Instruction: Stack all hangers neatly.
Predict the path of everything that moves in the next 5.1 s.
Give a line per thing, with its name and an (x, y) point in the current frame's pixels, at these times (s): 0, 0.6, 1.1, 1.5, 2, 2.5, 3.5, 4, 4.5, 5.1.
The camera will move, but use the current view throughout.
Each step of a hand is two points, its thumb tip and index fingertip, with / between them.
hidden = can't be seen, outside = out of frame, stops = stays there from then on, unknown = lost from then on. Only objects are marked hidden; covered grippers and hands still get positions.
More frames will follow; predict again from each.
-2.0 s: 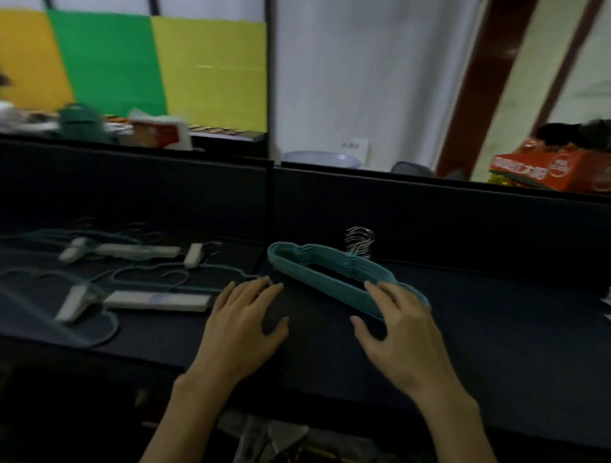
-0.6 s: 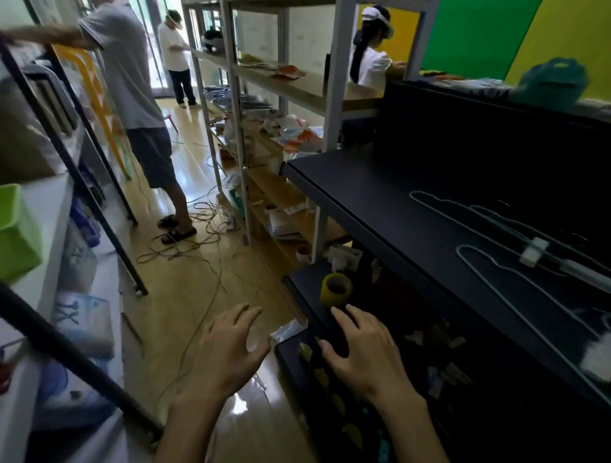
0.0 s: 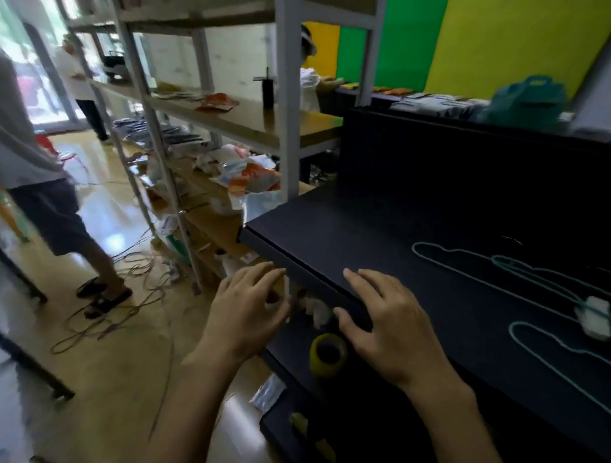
teal hanger: (559, 282) (559, 282) (559, 282) (607, 310) outside outside hidden hidden hidden hidden
white clip hanger: (596, 318) (596, 318) (596, 318) (596, 318) outside outside outside outside outside hidden
left hand: (290, 300)/(283, 273) (474, 304)/(484, 280) (521, 276)/(515, 248) (515, 282)/(508, 244) (607, 305)/(590, 263) outside outside outside outside outside
right hand: (338, 311)/(347, 272) outside outside (610, 322)/outside outside outside unknown

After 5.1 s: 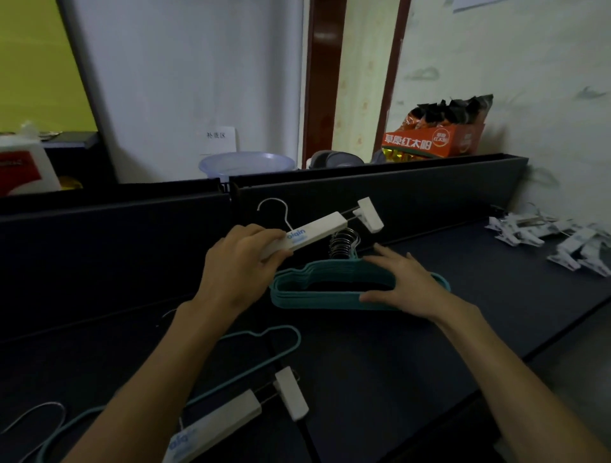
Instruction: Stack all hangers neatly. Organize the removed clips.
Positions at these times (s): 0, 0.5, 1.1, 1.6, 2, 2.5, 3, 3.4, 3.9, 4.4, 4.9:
white clip hanger: (297, 237) (470, 276) outside outside (603, 218) outside outside hidden hidden hidden hidden
left hand: (289, 250)/(285, 230) (435, 284)/(428, 261) outside (604, 240)/(589, 228) (579, 225)/(567, 216) (576, 228)/(563, 216) (576, 284)/(548, 269) outside outside unknown
right hand: (358, 295)/(360, 251) (526, 320)/(530, 276) outside outside outside outside outside/(589, 228) outside/(603, 376) outside unknown

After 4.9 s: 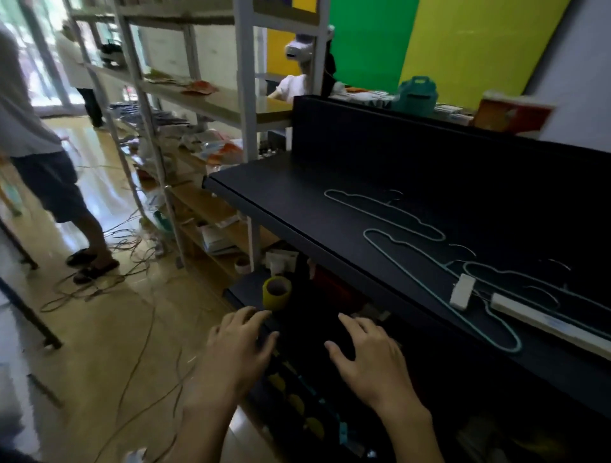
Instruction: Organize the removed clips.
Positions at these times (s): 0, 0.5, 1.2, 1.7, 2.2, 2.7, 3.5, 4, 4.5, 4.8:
teal hanger: (441, 286) (441, 286) (441, 286) (427, 278) (428, 272) (580, 381) outside outside outside outside
white clip hanger: (554, 327) (554, 327) (554, 327) (560, 326) (592, 353) outside hidden hidden hidden outside
left hand: (278, 329)/(272, 309) (350, 278)/(354, 258) (436, 279)/(442, 249) (428, 284)/(440, 252) (423, 283)/(443, 249) (585, 416)/(594, 352) outside outside outside outside
right hand: (327, 337)/(339, 305) (387, 301)/(418, 278) (531, 318)/(548, 292) (547, 327)/(548, 303) (570, 350)/(584, 321) outside unknown

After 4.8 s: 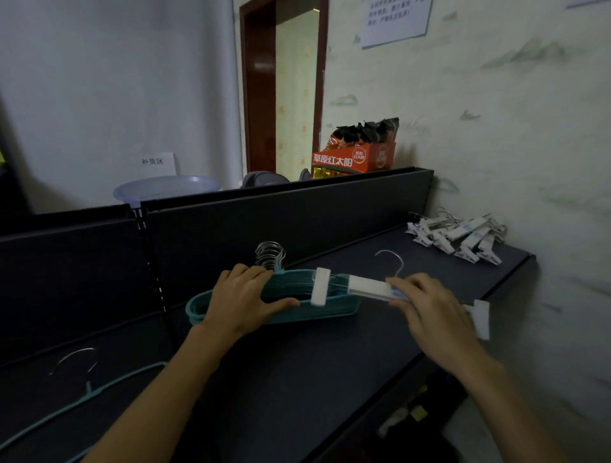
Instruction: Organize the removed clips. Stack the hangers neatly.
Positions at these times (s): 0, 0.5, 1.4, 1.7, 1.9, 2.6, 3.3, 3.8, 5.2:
white clip hanger: (396, 293) (450, 294) (562, 290) (503, 239) (464, 221) (418, 221) (408, 224) (408, 224) hidden
left hand: (297, 299)/(268, 278) (357, 292)/(339, 267) (492, 270)/(468, 258) (445, 234)/(429, 226) (428, 225)/(414, 218) (424, 227)/(409, 219) (445, 255)/(426, 247) (467, 352)/(443, 349) unknown
right hand: (393, 302)/(388, 279) (460, 300)/(454, 276) (592, 289)/(584, 273) (527, 234)/(519, 223) (488, 216)/(481, 206) (445, 210)/(437, 205) (451, 222)/(437, 209) (470, 307)/(445, 286) unknown

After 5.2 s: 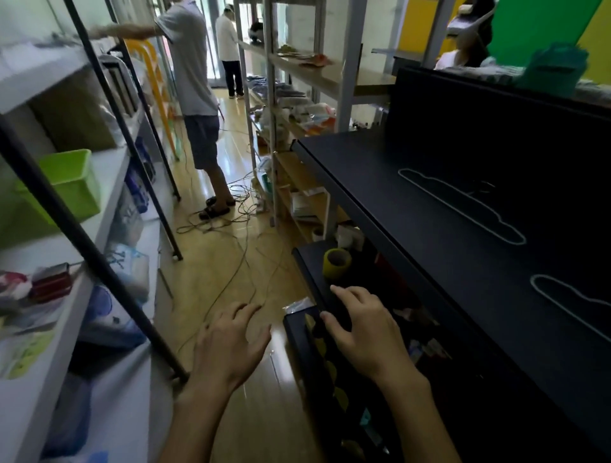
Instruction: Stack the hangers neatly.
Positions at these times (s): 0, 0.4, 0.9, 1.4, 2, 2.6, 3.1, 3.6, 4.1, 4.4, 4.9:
teal hanger: (460, 204) (460, 204) (460, 204) (460, 204) (452, 195) (448, 198) (547, 273) outside outside hidden hidden
teal hanger: (578, 304) (578, 304) (578, 304) (578, 304) outside (585, 358) outside hidden hidden hidden hidden
left hand: (270, 324)/(260, 302) (306, 210)/(307, 201) (413, 209)/(423, 199) (458, 212)/(466, 193) (461, 203)/(473, 193) (457, 209)/(468, 199) (559, 306)/(600, 278) outside unknown
right hand: (322, 310)/(331, 279) (341, 208)/(357, 188) (469, 237)/(510, 228) (561, 302)/outside (553, 293)/outside (488, 261)/(575, 287) (595, 442)/outside unknown

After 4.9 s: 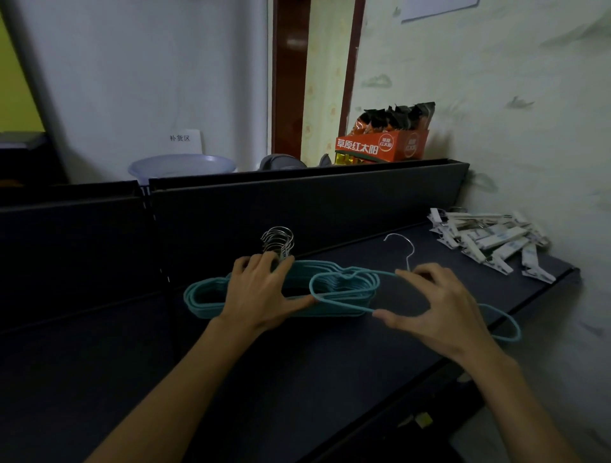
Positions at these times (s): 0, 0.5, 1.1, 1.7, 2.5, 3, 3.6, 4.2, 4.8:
stack of teal hangers: (289, 290) (289, 290) (289, 290) (288, 288) (287, 294) (264, 312) (148, 340) (141, 341) (146, 338)
teal hanger: (284, 283) (275, 292) hidden hidden hidden hidden hidden hidden hidden
teal hanger: (412, 299) (297, 274) (277, 282) hidden hidden hidden hidden hidden hidden
left hand: (319, 294)/(289, 260) (211, 317)/(181, 268) (206, 316)/(189, 261) (242, 318)/(236, 266) (235, 327)/(234, 273) (204, 364)/(196, 304) (41, 427)/(26, 346) (24, 431)/outside (27, 412)/outside
right hand: (379, 311)/(395, 273) (261, 290)/(286, 246) (251, 300)/(274, 252) (323, 308)/(327, 251) (345, 319)/(337, 258) (325, 333)/(309, 273) (218, 360)/(202, 293) (217, 356)/(220, 281) (214, 352)/(217, 287)

